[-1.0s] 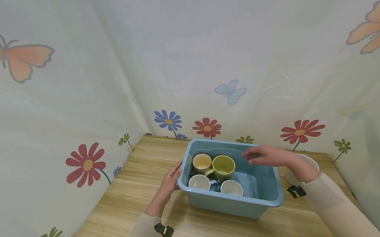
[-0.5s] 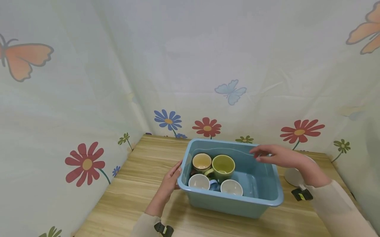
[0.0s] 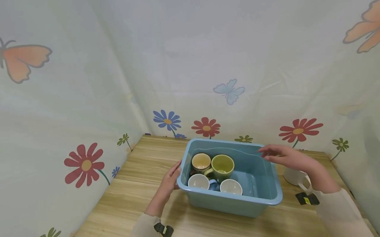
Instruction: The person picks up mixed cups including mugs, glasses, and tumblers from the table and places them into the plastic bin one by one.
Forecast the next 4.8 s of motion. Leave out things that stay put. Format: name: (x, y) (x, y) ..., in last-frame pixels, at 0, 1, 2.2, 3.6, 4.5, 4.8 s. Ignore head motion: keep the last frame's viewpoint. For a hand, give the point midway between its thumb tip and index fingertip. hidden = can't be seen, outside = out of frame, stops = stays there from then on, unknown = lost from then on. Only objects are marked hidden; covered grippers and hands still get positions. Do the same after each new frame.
right hand: (256, 156) (277, 158) (289, 162) stops

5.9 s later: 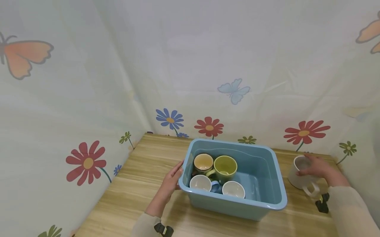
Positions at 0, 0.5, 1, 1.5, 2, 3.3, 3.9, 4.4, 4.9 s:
white ceramic mug: (302, 172) (303, 173) (305, 171) (311, 167) (313, 161) (304, 144) (288, 139) (279, 141) (271, 144)
right hand: (294, 162) (297, 162) (299, 161) (306, 156) (309, 150) (298, 134) (283, 129) (272, 130) (263, 134)

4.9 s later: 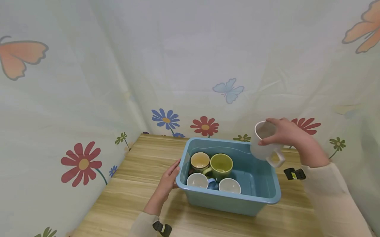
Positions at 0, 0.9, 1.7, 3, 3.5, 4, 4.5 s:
white ceramic mug: (265, 141) (254, 147) (248, 155) (245, 163) (245, 165) stops
right hand: (257, 131) (246, 138) (239, 146) (237, 156) (236, 157) stops

